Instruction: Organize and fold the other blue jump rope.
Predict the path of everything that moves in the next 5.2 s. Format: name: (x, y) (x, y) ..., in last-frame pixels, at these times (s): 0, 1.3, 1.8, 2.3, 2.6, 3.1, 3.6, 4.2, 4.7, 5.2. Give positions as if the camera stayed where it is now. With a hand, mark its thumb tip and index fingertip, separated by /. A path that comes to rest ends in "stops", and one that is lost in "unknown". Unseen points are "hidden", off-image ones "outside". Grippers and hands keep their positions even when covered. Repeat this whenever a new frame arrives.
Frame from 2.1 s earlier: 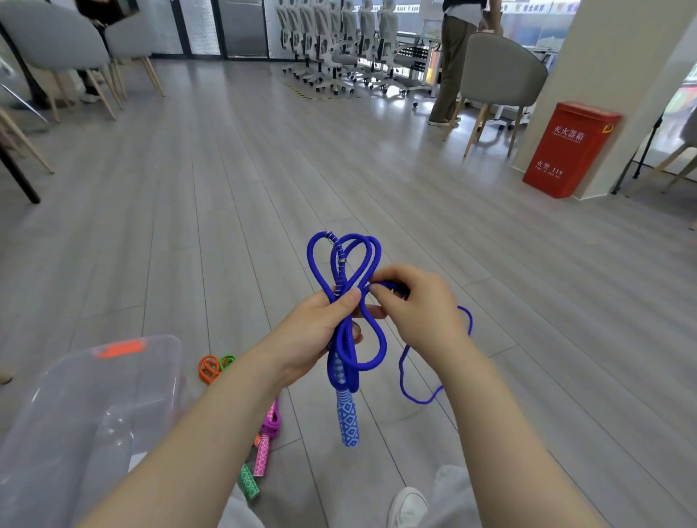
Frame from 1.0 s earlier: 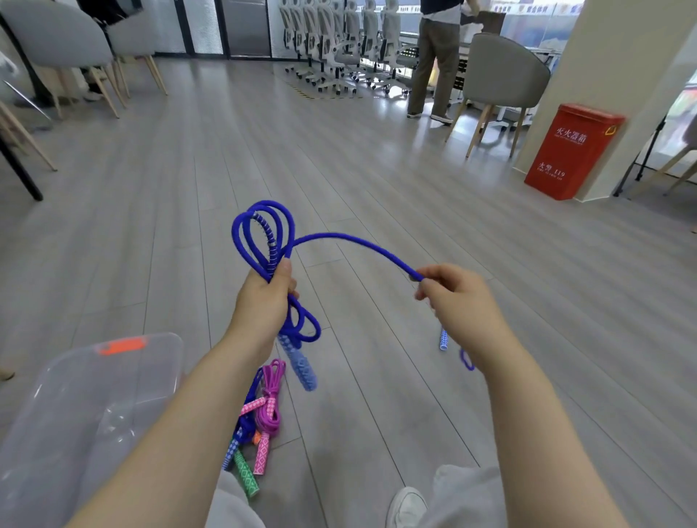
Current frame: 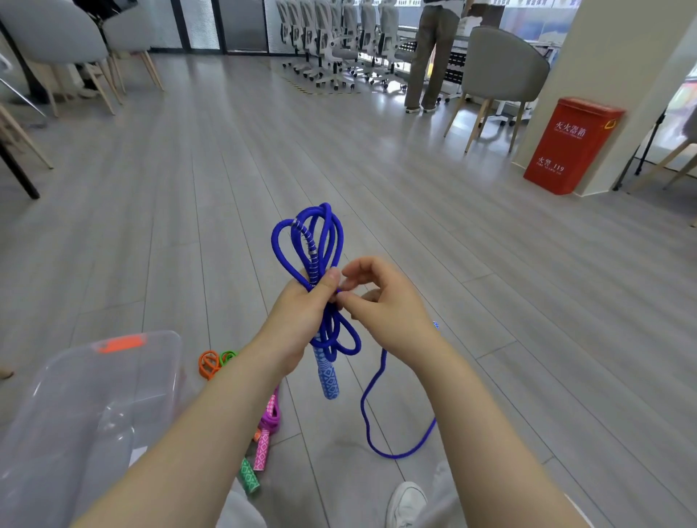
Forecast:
blue jump rope with patterned handles: (322, 281) (346, 297) (304, 276) (315, 281) (326, 285) (326, 285) (238, 275) (301, 278) (335, 294) (318, 298)
left hand: (333, 267)/(342, 277) (364, 291)/(377, 305) (317, 268)/(318, 287) (331, 268)/(338, 285) (341, 270)/(350, 285) (343, 275)/(348, 277) (225, 245)/(232, 255) (318, 264)/(337, 262) (349, 292)/(360, 306) (339, 297)/(340, 308)
right hand: (339, 291)/(343, 273) (362, 288)/(350, 284) (377, 279)/(375, 282) (386, 264)/(374, 254) (372, 274)/(345, 255) (347, 278)/(351, 269) (397, 294)/(397, 303) (369, 289)/(361, 297) (371, 275)/(364, 282) (363, 293)/(372, 305)

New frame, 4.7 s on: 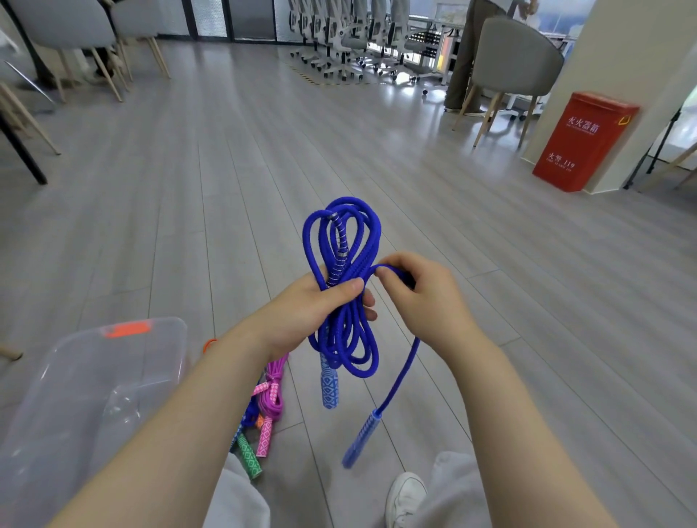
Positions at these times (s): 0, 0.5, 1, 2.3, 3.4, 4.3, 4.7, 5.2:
blue jump rope with patterned handles: (344, 283) (327, 287) (292, 268) (317, 272) (385, 383) (427, 502) (367, 379) (304, 287)
left hand: (359, 281)/(369, 296) (347, 286)/(349, 297) (303, 248)/(306, 255) (338, 254)/(346, 264) (376, 390)/(368, 384) (412, 522)/(398, 511) (349, 383)/(343, 387) (317, 297)/(299, 310)
right hand: (381, 265)/(374, 272) (373, 283)/(380, 296) (403, 260)/(386, 264) (405, 264)/(398, 273) (416, 261)/(409, 275) (418, 297)/(419, 313) (347, 275)/(345, 294) (386, 426)/(383, 434)

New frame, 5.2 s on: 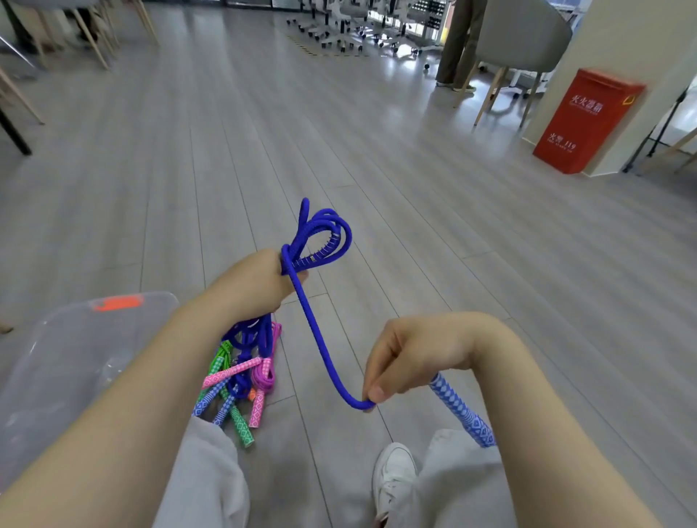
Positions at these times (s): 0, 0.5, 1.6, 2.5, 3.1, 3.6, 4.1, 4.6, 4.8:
blue jump rope with patterned handles: (292, 259) (345, 359) (319, 318) (334, 327) (319, 286) (312, 258) (328, 256) (337, 270) (339, 273)
left hand: (306, 270)/(287, 283) (326, 361)/(324, 359) (317, 330)/(304, 329) (319, 330)/(315, 335) (322, 300)/(315, 308) (325, 278)/(335, 278) (341, 275)/(359, 263) (355, 285)/(363, 284) (355, 294)/(359, 301)
right hand: (371, 396)/(368, 404) (362, 276)/(364, 283) (355, 335)/(359, 341) (346, 305)/(343, 320) (330, 304)/(329, 311) (322, 263)/(326, 288) (341, 315)/(338, 312) (346, 319)/(349, 318) (348, 322)/(353, 324)

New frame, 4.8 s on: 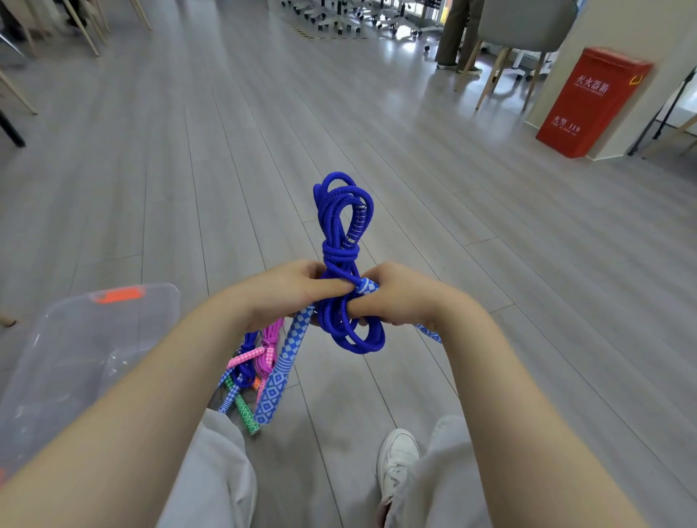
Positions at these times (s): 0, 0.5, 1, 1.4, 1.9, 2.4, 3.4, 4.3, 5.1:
blue jump rope with patterned handles: (341, 261) (344, 255) (350, 237) (348, 235) (351, 236) (330, 221) (327, 229) (314, 212) (296, 193)
left hand: (358, 282)/(362, 289) (352, 301)/(359, 287) (356, 256)/(359, 252) (353, 245)/(353, 256) (351, 248)/(357, 254) (336, 230)/(338, 242) (334, 218)/(355, 242) (316, 206)/(342, 226) (324, 219)/(324, 212)
right hand: (351, 310)/(356, 313) (354, 299)/(353, 296) (371, 275)/(360, 275) (363, 278)/(360, 273) (357, 279)/(363, 279) (393, 270)/(395, 276) (336, 250)/(339, 232) (339, 231)/(325, 234) (335, 232)/(333, 232)

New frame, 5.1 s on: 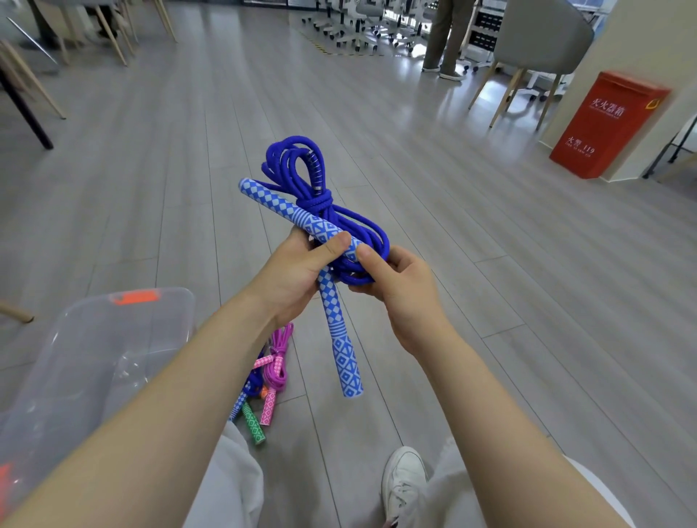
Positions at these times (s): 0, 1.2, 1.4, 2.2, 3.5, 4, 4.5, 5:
blue jump rope with patterned handles: (321, 209) (351, 233) (360, 237) (335, 225) (282, 250) (278, 255) (291, 268) (315, 266)
left hand: (348, 235)/(347, 228) (304, 206)/(363, 234) (307, 205)/(372, 239) (340, 231)/(355, 235) (216, 198)/(221, 215) (204, 209)/(216, 227) (248, 200)/(255, 221) (299, 206)/(307, 217)
right hand: (358, 248)/(355, 247) (391, 266)/(393, 255) (401, 268)/(402, 256) (383, 248)/(387, 242) (405, 255)/(404, 297) (423, 258)/(429, 298) (366, 266)/(366, 266) (314, 303)/(324, 293)

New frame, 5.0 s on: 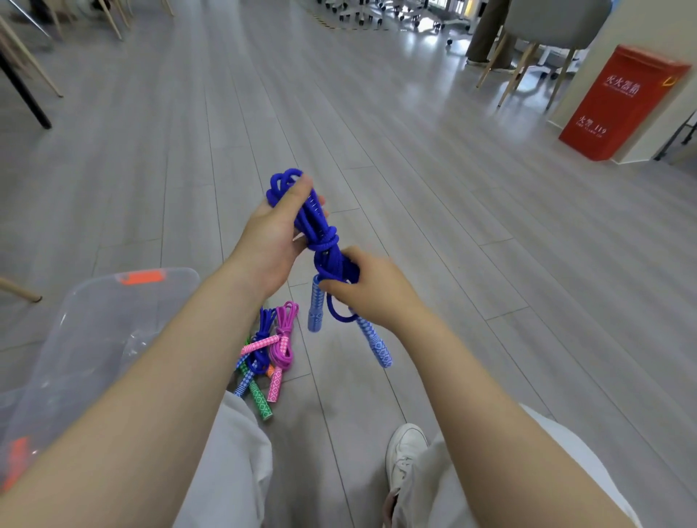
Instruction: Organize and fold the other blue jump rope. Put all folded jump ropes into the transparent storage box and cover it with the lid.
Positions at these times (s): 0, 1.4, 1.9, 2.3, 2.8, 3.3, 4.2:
blue jump rope with patterned handles: (325, 242) (263, 313) (253, 316) stops
transparent storage box with orange latches: (103, 354) (103, 354) (103, 354) (103, 354) (114, 358) (119, 333) (369, 278)
left hand: (307, 181)/(315, 192) (253, 347)/(253, 333) (250, 365)/(236, 343) (247, 344)/(242, 317) (197, 363)/(191, 353) (156, 364)/(164, 342) (294, 316)/(311, 312)
right hand: (322, 280)/(332, 270) (278, 334)/(281, 321) (280, 347)/(280, 334) (273, 335)/(273, 319) (231, 347)/(217, 318) (239, 323)/(213, 291) (415, 323)/(408, 327)

